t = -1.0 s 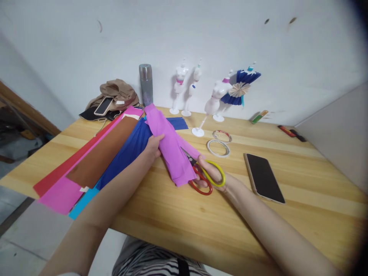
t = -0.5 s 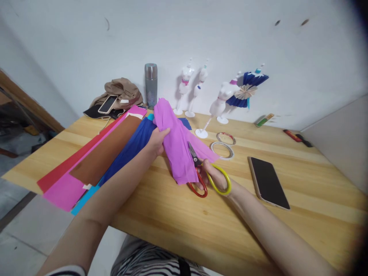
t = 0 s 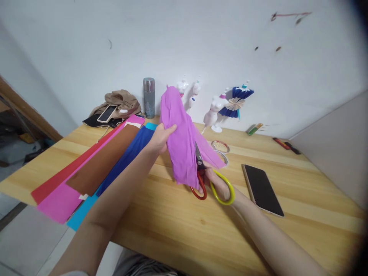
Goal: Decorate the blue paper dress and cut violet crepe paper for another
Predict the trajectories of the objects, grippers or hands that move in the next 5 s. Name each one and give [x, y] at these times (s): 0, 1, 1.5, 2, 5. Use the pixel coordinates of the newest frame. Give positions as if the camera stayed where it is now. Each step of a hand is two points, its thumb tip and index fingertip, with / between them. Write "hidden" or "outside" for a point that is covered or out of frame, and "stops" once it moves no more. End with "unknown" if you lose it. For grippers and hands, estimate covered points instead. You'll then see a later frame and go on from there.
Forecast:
violet crepe paper: [182, 139] [181, 142] [180, 144] [181, 145] [188, 154]
left hand: [180, 125]/[178, 120] [177, 128]/[177, 121] [179, 129]/[176, 121] [178, 129]/[174, 120] [188, 140]/[186, 136]

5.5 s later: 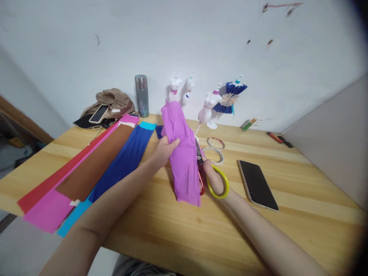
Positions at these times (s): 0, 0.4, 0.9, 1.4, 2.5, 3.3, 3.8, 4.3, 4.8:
violet crepe paper: [182, 153] [181, 152] [182, 154] [183, 155] [176, 157] [173, 154] [181, 167] stops
scissors with red and yellow handles: [205, 169] [204, 169] [203, 170] [204, 170] [200, 174] [203, 175] [207, 165] [204, 167] [195, 186]
left hand: [181, 139]/[179, 134] [181, 139]/[179, 134] [181, 139]/[180, 134] [182, 140]/[180, 134] [172, 133]/[173, 128] [162, 128]/[163, 123] [169, 146]/[169, 148] unknown
right hand: [203, 157]/[190, 173] [206, 157]/[197, 176] [205, 160]/[192, 167] [204, 161]/[192, 166] [199, 165]/[189, 174] [196, 175]/[192, 177] [196, 165]/[202, 166] [192, 166]/[198, 168] [185, 182]/[182, 180]

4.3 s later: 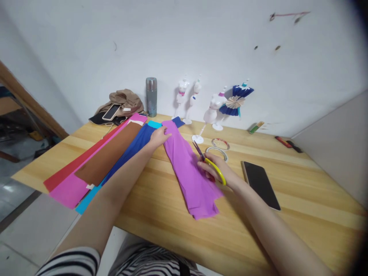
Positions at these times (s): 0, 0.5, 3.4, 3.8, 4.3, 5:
scissors with red and yellow handles: [208, 163] [198, 179] hidden [205, 165] stops
right hand: [196, 162]/[202, 165] [188, 176]/[186, 174] unknown

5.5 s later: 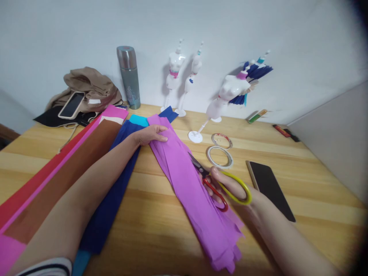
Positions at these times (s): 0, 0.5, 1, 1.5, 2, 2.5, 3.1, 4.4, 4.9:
scissors with red and yellow handles: [213, 179] [214, 181] [212, 179] [208, 176] [207, 175] [207, 178] [203, 175] [219, 191] [207, 177]
right hand: [209, 168]/[208, 189] [212, 168]/[216, 191] [212, 167]/[202, 184] [207, 161]/[198, 181] [203, 163]/[200, 182] [208, 164]/[200, 186] [202, 158]/[194, 178] [213, 176]/[203, 195] [201, 163]/[194, 179]

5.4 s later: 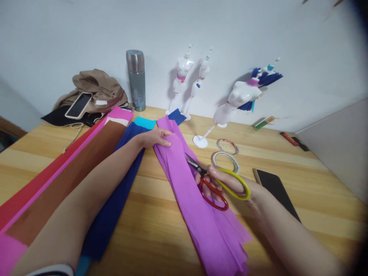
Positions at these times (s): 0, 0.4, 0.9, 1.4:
left hand: [172, 148]/[175, 144] [172, 147]/[176, 144] [171, 155]/[174, 151] [172, 152]/[175, 148]

